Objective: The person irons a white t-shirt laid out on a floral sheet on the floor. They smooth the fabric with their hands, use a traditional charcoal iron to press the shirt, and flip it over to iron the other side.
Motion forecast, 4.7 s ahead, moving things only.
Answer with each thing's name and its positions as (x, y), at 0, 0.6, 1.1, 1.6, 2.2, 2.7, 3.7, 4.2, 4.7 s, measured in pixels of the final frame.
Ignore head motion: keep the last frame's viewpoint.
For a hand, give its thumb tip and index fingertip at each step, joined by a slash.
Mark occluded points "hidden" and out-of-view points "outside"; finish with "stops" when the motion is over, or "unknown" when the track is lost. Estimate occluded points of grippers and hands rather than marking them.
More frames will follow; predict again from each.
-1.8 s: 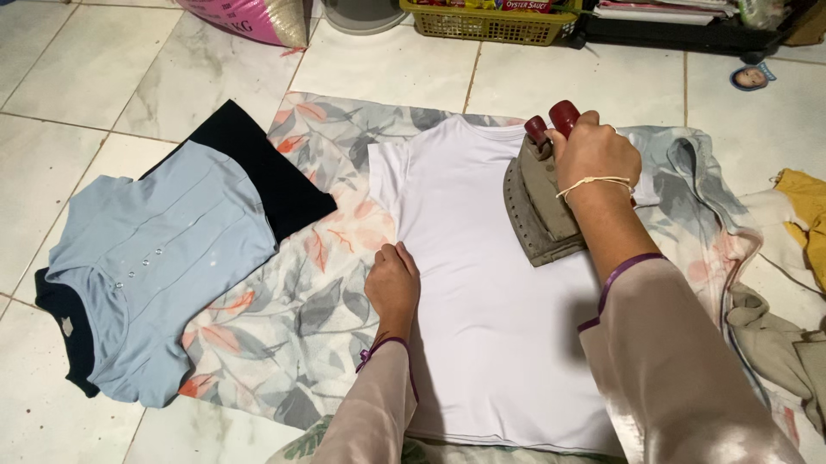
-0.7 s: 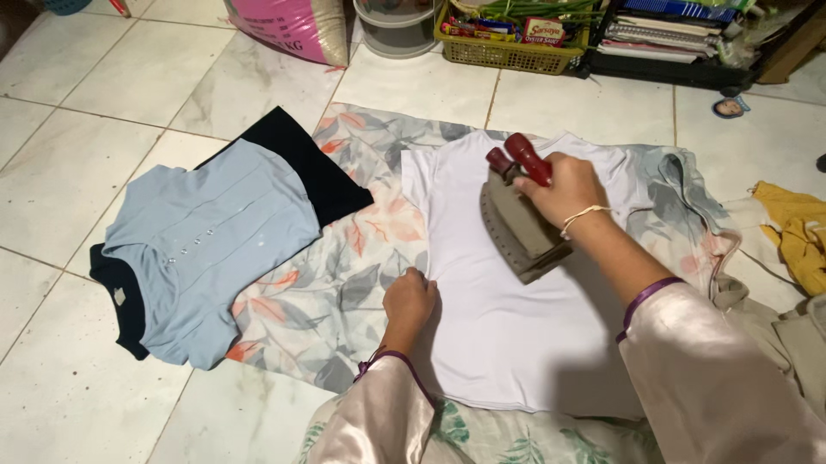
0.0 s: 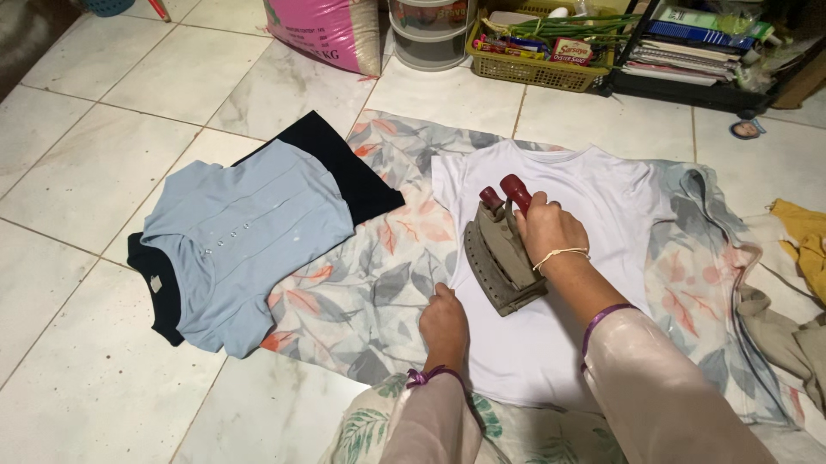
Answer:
charcoal iron with red handle: (503, 253) (537, 252) (557, 261) (568, 259) (579, 254) (578, 253) (575, 253) (565, 241) (516, 241)
left hand: (450, 291)/(444, 299) (445, 293)/(443, 301) (448, 290)/(443, 300) (449, 292)/(443, 301) (448, 292)/(444, 300) (449, 291)/(445, 301) (452, 291)/(443, 297) (452, 288)/(442, 293) (473, 302)/(449, 307)
right hand: (516, 216)/(539, 214) (557, 216)/(579, 213) (581, 222)/(603, 218) (595, 221)/(619, 221) (608, 215)/(632, 213) (603, 214)/(629, 215) (594, 220)/(620, 220) (558, 202)/(584, 198) (515, 204)/(539, 201)

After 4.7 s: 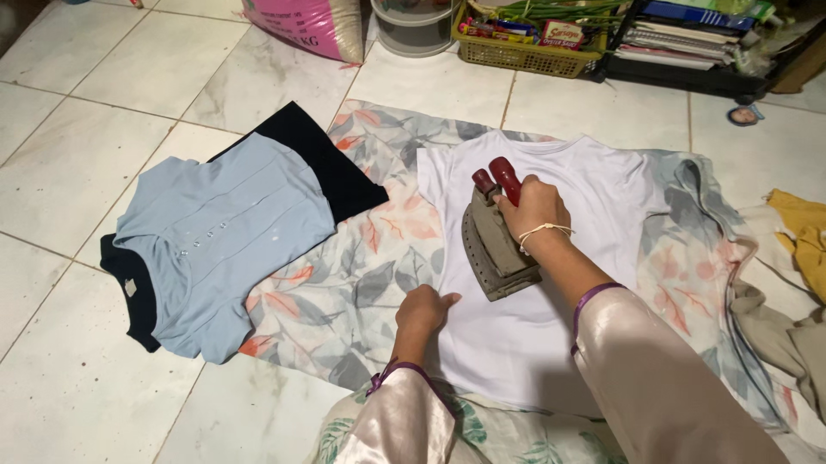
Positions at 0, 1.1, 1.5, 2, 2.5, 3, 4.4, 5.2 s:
charcoal iron with red handle: (498, 237) (501, 237) (502, 240) (507, 244) (527, 245) (559, 247) (587, 262) (594, 259)
left hand: (457, 299)/(433, 304) (438, 348)/(423, 335) (452, 286)/(440, 274) (461, 293)/(457, 267) (459, 291)/(455, 265) (461, 291)/(457, 264) (591, 293)/(569, 275) (637, 250)/(627, 250)
right hand: (496, 199)/(522, 196) (506, 210)/(534, 205) (507, 195)/(527, 197) (513, 199)/(531, 189) (538, 200)/(556, 187) (579, 202)/(598, 192) (637, 252)/(640, 241) (653, 342)/(650, 336)

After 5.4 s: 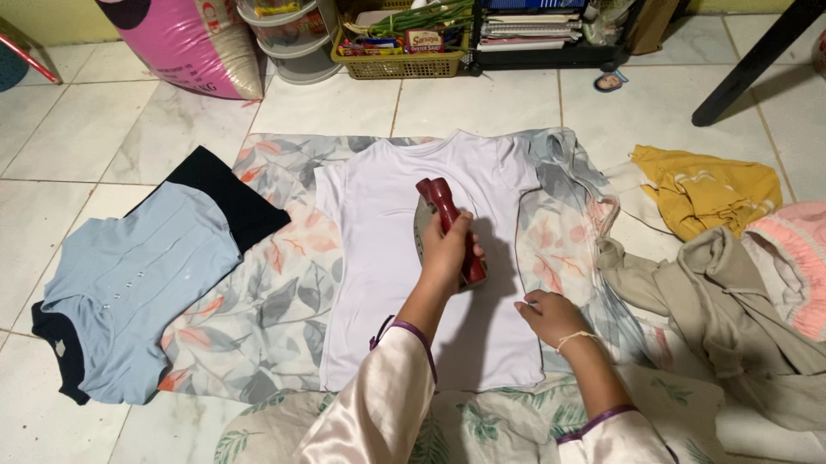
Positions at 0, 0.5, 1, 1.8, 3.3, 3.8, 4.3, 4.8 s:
charcoal iron with red handle: (445, 233) (437, 255) (428, 274) (425, 270) (428, 284) (454, 304) (471, 316) (460, 315)
left hand: (468, 215)/(468, 216) (450, 233)/(445, 232) (440, 236)/(421, 240) (433, 230)/(414, 232) (440, 253)/(423, 252) (469, 284)/(451, 278) (485, 297)/(471, 281) (471, 289)/(459, 279)
right hand: (520, 307)/(528, 304) (512, 321)/(533, 323) (520, 315)/(526, 301) (530, 322)/(507, 285) (512, 343)/(528, 343) (525, 338)/(536, 343) (518, 335)/(529, 345) (524, 330)/(530, 335)

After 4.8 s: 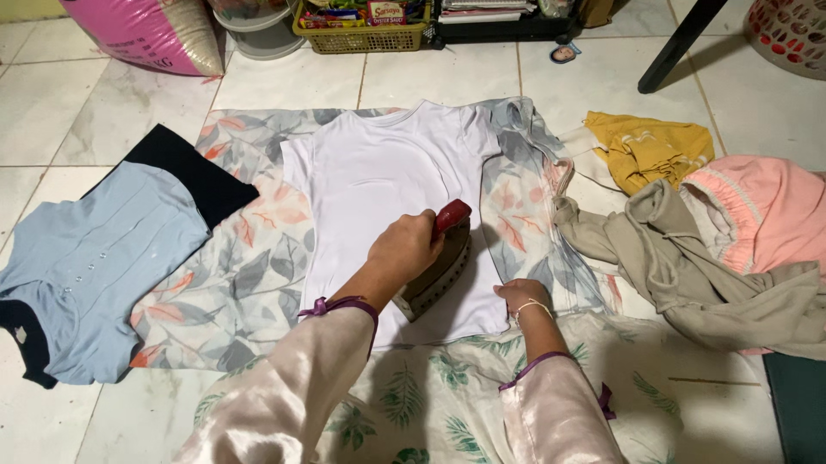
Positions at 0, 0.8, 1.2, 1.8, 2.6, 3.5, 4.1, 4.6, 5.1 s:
charcoal iron with red handle: (432, 264) (357, 272) (382, 273) (431, 286) (435, 286) (433, 287) (428, 286) (415, 288) (390, 288)
left hand: (441, 239)/(430, 231) (350, 247)/(341, 236) (393, 258)/(380, 249) (440, 268)/(428, 257) (442, 274)/(434, 262) (439, 274)/(432, 261) (433, 272)/(425, 261) (415, 271)/(409, 261) (387, 271)/(381, 260)

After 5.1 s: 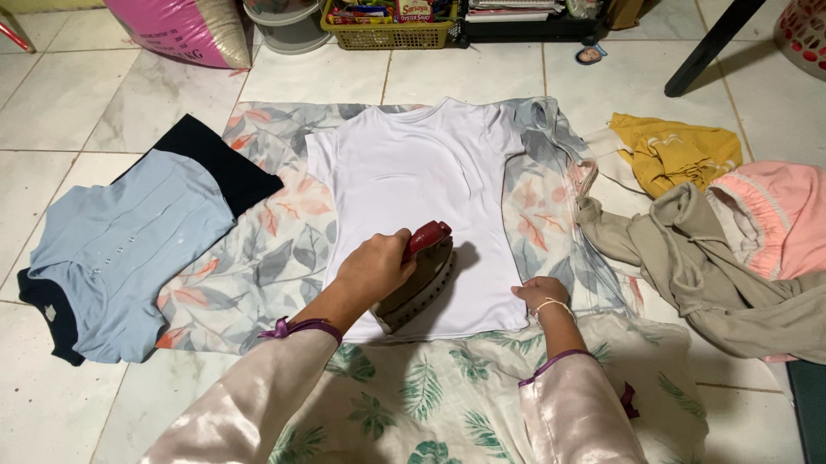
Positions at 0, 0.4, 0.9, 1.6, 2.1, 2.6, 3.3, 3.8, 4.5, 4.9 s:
charcoal iron with red handle: (413, 278) (391, 279) (377, 278) (365, 283) (446, 303) (470, 297) (469, 296) (467, 295) (435, 292) (386, 285)
left hand: (411, 262)/(405, 251) (385, 260)/(380, 247) (368, 260)/(361, 246) (375, 271)/(362, 261) (457, 297)/(441, 279) (478, 287)/(468, 271) (470, 286)/(467, 272) (468, 287)/(466, 271) (432, 276)/(429, 263) (379, 270)/(374, 261)
right hand: (512, 289)/(522, 293) (512, 288)/(523, 294) (513, 290)/(522, 295) (513, 291)/(523, 296) (508, 313)/(528, 315) (513, 317)/(527, 318) (512, 315)/(526, 316) (511, 315)/(525, 316) (512, 315)/(527, 317) (508, 308)/(522, 310)

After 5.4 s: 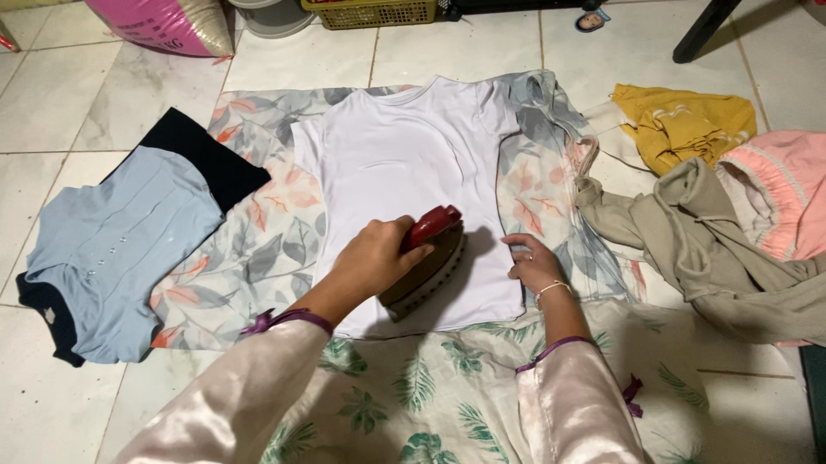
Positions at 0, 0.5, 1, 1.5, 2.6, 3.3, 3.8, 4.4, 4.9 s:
charcoal iron with red handle: (421, 264) (450, 256) (447, 256) (448, 257) (446, 257) (408, 263) (345, 271) (303, 273) (447, 236)
left hand: (429, 250)/(414, 239) (457, 233)/(446, 226) (455, 239)/(444, 229) (454, 241)/(445, 230) (453, 241)/(443, 230) (407, 243)/(399, 231) (335, 250)/(328, 236) (312, 249)/(296, 244) (467, 207)/(440, 203)
right hand: (512, 277)/(506, 246) (515, 274)/(499, 244) (510, 276)/(499, 243) (508, 270)/(500, 244) (508, 272)/(499, 245) (511, 273)/(499, 244) (513, 273)/(500, 244) (509, 262)/(504, 244) (509, 256)/(503, 247)

